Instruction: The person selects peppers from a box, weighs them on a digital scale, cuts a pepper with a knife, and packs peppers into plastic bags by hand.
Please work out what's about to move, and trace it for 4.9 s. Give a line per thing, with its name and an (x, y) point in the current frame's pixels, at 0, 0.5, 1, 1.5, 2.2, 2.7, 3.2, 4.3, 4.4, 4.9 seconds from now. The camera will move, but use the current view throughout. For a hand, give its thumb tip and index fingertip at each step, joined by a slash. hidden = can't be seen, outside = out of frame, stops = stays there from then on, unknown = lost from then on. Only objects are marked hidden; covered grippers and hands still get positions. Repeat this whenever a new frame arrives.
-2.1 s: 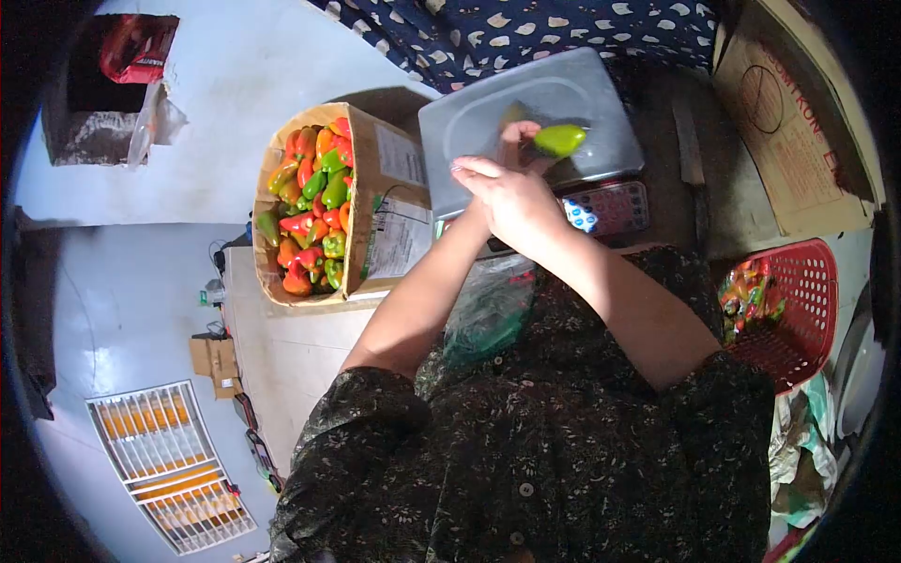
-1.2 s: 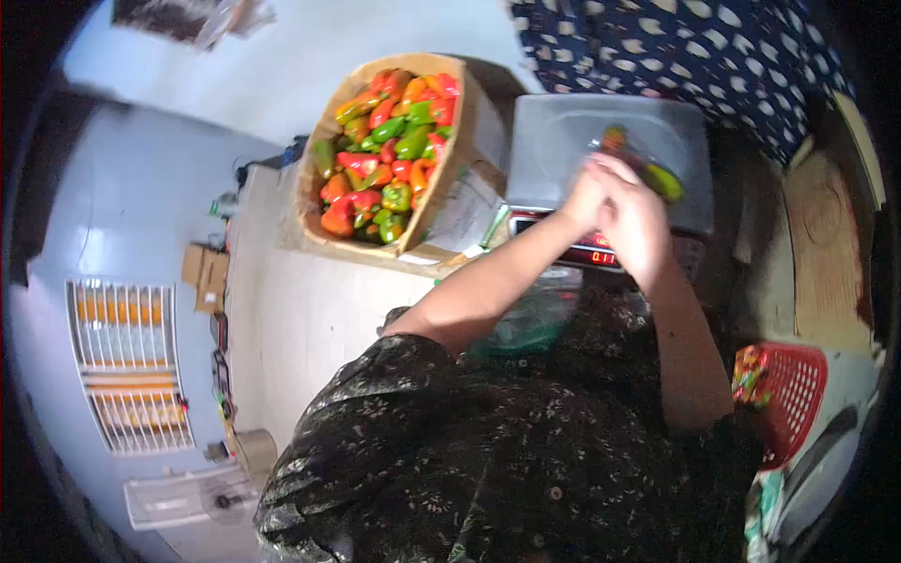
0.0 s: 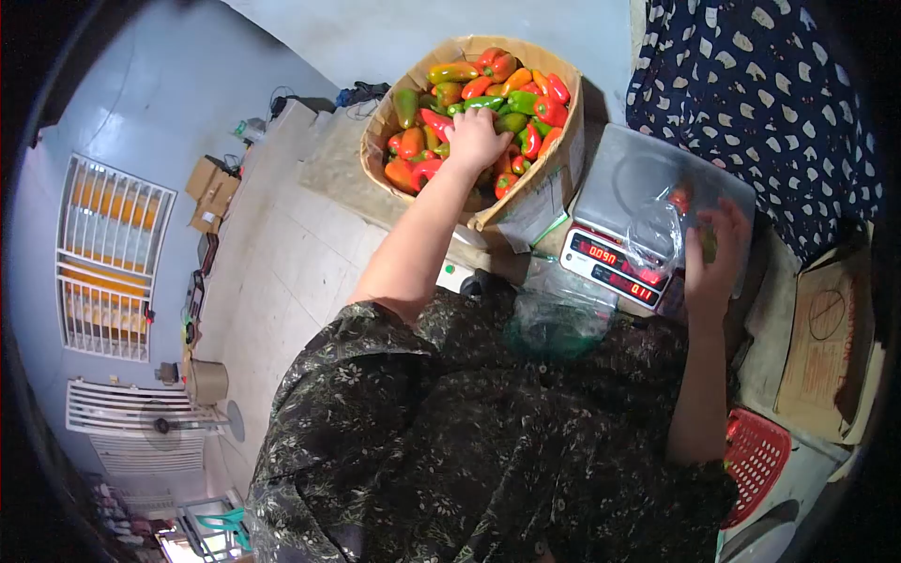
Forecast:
clear plastic bag: (662, 229) (662, 229) (662, 229) (662, 229) (697, 226) stops
glossy green pepper: (522, 103) (505, 73) (487, 76) (490, 65) (693, 230) (694, 219) (702, 218) stops
red and green mottled pepper: (680, 200) (680, 200) (680, 200) (680, 200) (680, 200) (693, 198) (705, 197) (721, 215) stops
left hand: (507, 138)/(489, 115) (506, 78)/(488, 75) (492, 85)/(472, 71) (495, 76)/(476, 62) (673, 245)/(680, 235) (688, 230)/(690, 203) (695, 230)/(701, 203) (702, 232)/(685, 209) (701, 235)/(690, 209) (700, 240)/(702, 215)
right hand: (694, 232)/(702, 218) (686, 228)/(689, 219) (754, 222)/(744, 214) (680, 250)/(687, 227) (673, 245)/(669, 224) (679, 255)/(678, 214) (667, 253)/(662, 219) (717, 271)/(730, 255) (712, 275)/(723, 255) (721, 257)/(731, 246)

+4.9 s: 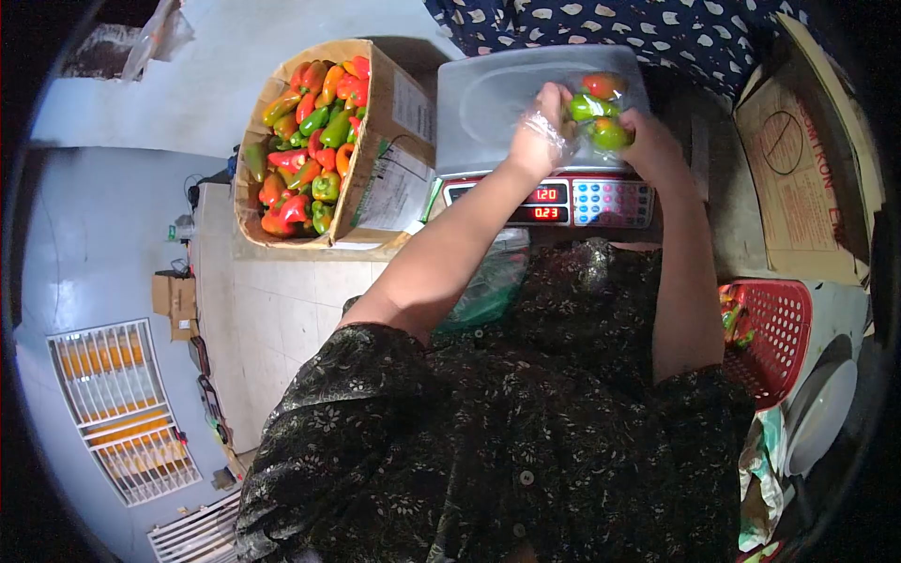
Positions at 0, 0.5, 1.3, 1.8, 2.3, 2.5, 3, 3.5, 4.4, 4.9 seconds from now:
clear plastic bag: (581, 120) (607, 126) (587, 110) (583, 106) (563, 127) (563, 127) (563, 127) (563, 127) (569, 124) (583, 113)
glossy green pepper: (590, 107) (612, 105) (584, 93) stops
red pepper: hidden hidden hidden hidden hidden hidden (347, 164) (336, 178) (486, 247) (557, 162)
yellow-green pepper: (608, 134) (631, 141) (621, 94) (616, 93) stops
red and green mottled pepper: (601, 86) (610, 81) (558, 78) stops
left hand: (579, 130)/(567, 103) (597, 175)/(602, 139) (596, 141)/(596, 123) (587, 137)/(586, 125) (284, 161)/(283, 150) (337, 160)/(328, 145) (350, 175)/(352, 169) (344, 198)/(337, 161) (482, 265)/(488, 226) (550, 148)/(560, 145)
right hand: (614, 137)/(623, 119) (556, 147)/(554, 131) (538, 168)/(519, 166) (535, 169)/(515, 150) (607, 125)/(614, 87) (423, 405)/(417, 390) (474, 346)/(478, 325) (471, 342)/(472, 319) (544, 210)/(532, 185) (582, 184)/(571, 139)

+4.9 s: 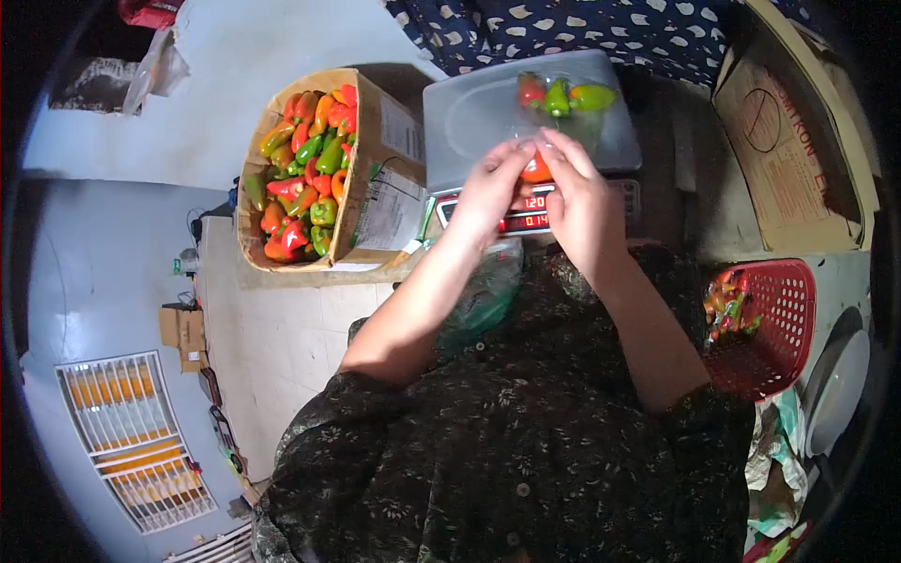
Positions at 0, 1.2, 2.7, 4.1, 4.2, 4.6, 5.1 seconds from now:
clear plastic bag: (560, 120) (549, 115) (515, 123) (465, 362) (464, 360) (486, 312) (470, 293)
glossy green pepper: (556, 99) (556, 99) hidden (469, 391) (472, 394) (490, 360) (466, 285)
red pepper: (536, 167) (554, 119) (485, 176) (430, 415) (428, 416) (457, 373) (456, 351)
yellow-green pepper: (591, 97) (591, 97) (555, 175) (420, 403) (422, 402) (440, 344) (442, 343)
red and green mottled pepper: (531, 91) (531, 91) hidden hidden hidden (532, 371) hidden
left hand: (528, 154)/(538, 151) (540, 133)/(538, 102) (424, 227)/(397, 179) (468, 325)/(464, 292) (458, 329)/(452, 293) (361, 295)/(385, 276) (384, 350)/(419, 314)
right hand: (560, 184)/(544, 143) (534, 209)/(508, 159) (484, 125)/(481, 125) (397, 402)/(399, 394) (396, 385)/(402, 377) (450, 333)/(473, 315) (456, 330)/(456, 309)

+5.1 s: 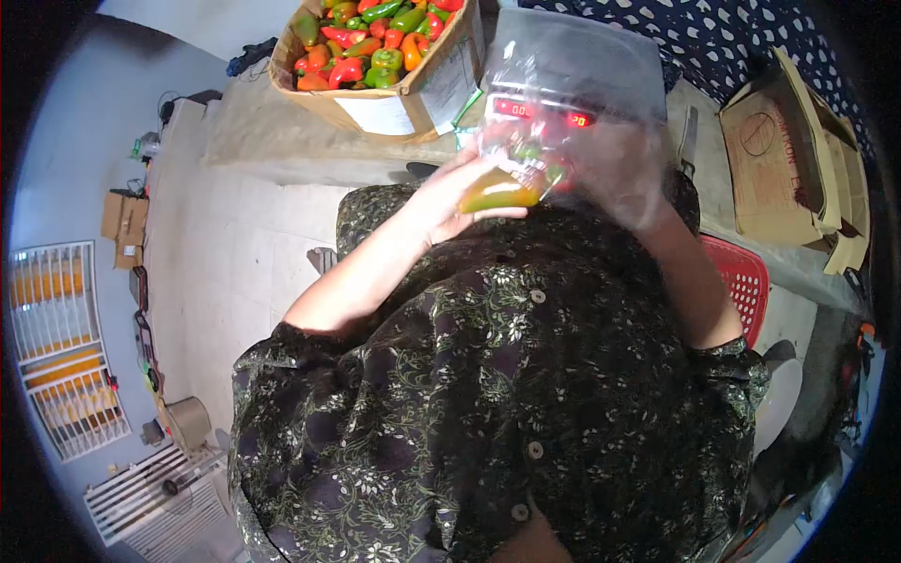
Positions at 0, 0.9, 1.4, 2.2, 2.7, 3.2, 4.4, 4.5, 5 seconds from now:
clear plastic bag: (528, 162) (584, 166) (529, 230) (517, 228) (415, 137) (517, 256) (386, 259) (437, 272) (498, 181)
glossy green pepper: (529, 152) hidden hidden hidden (402, 137) hidden (345, 241) (423, 280) hidden
red pepper: (556, 176) (544, 215) (534, 241) (527, 229) (426, 121) (514, 216) (431, 226) (470, 223) (492, 177)
yellow-green pepper: (498, 196) hidden hidden hidden hidden hidden (345, 182) (374, 231) hidden
red and green mottled pepper: hidden hidden hidden hidden (402, 180) hidden (379, 335) (479, 337) hidden
left hand: (494, 152)/(510, 146) (522, 203)/(520, 138) (375, 73)/(396, 85) (485, 206)/(480, 197) (462, 164)/(484, 197) (480, 173)/(485, 167) (480, 188)/(480, 186) (470, 174)/(467, 166) (467, 157)/(463, 150)
right hand: (564, 154)/(562, 141) (558, 137)/(556, 173) (511, 215)/(523, 246) (528, 203)/(503, 215) (475, 173)/(444, 170) (513, 150)/(493, 164) (612, 113)/(448, 175) (621, 106)/(480, 173) (489, 209)/(485, 163)

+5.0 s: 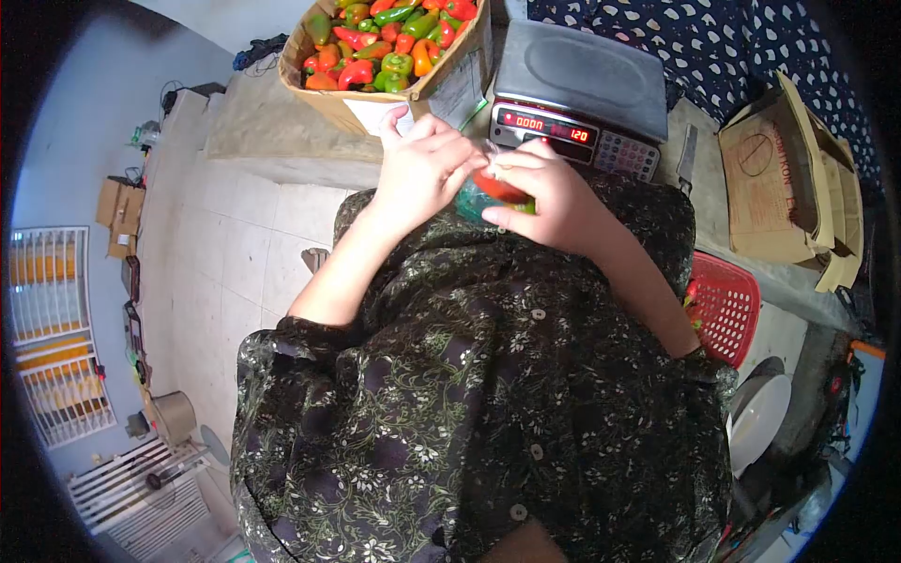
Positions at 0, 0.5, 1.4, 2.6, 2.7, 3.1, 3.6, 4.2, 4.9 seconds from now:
clear plastic bag: (504, 190) (501, 218) (492, 206) (490, 190) (491, 189) (493, 191) (486, 191) stops
red pepper: (498, 186) (501, 219) (487, 223) hidden hidden hidden hidden (469, 215) (470, 213)
left hand: (475, 166)/(471, 158) (494, 203)/(486, 189) (478, 199)/(474, 186) (471, 198)/(470, 183) (470, 201)/(471, 187) (469, 203)/(469, 199) (467, 196)/(468, 182) (465, 195)/(457, 189) (467, 201)/(469, 182)
right hand: (494, 217)/(492, 172) (504, 244)/(497, 192) (495, 249)/(485, 189) (486, 231)/(484, 210) (482, 230)/(480, 211) (482, 242)/(481, 228) (483, 242)/(481, 225) (471, 237)/(474, 212) (474, 225)/(467, 203)

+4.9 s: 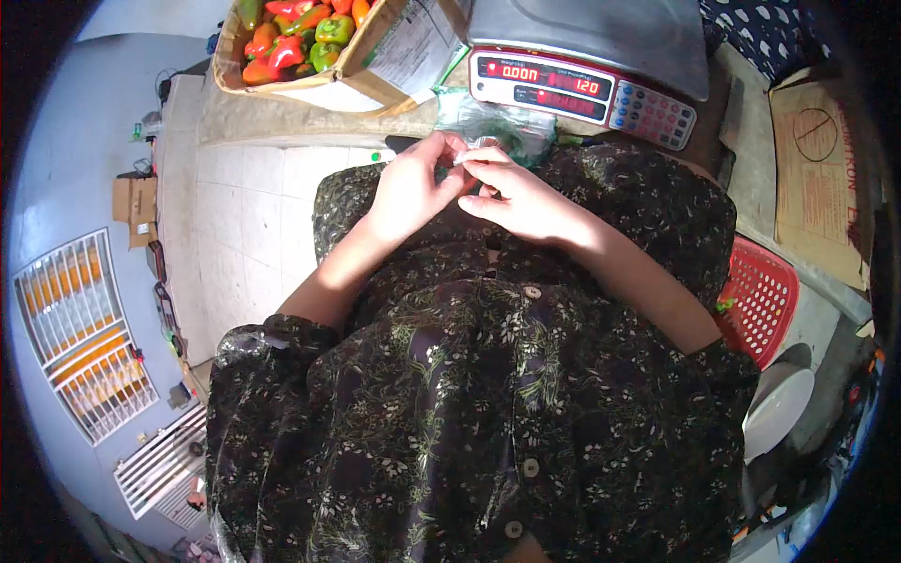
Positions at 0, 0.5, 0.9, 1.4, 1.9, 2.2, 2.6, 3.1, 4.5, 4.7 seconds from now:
clear plastic bag: (473, 163) (468, 174) (474, 171) (477, 178) (486, 176) (491, 182) (497, 188) (532, 129) (511, 151) (498, 166)
red pepper: (461, 186) (461, 185) (471, 187) (478, 178) (487, 176) (495, 176) (497, 188) (516, 133) (502, 161) (493, 170)
left hand: (457, 171)/(458, 148) (453, 165)/(452, 148) (473, 164)/(469, 156) (476, 158)/(472, 153) (480, 154)/(478, 149) (501, 151)/(502, 135) (502, 172)/(512, 162) (511, 163)/(516, 161) (496, 196)/(507, 191) (487, 153)/(495, 142)
right hand: (463, 203)/(456, 174) (472, 186)/(469, 181) (478, 167)/(483, 155) (496, 151)/(486, 138) (505, 126)/(490, 132) (503, 119)/(496, 140) (524, 118)/(512, 149) (529, 151)/(514, 187) (516, 219)/(528, 230) (607, 153)/(602, 138)

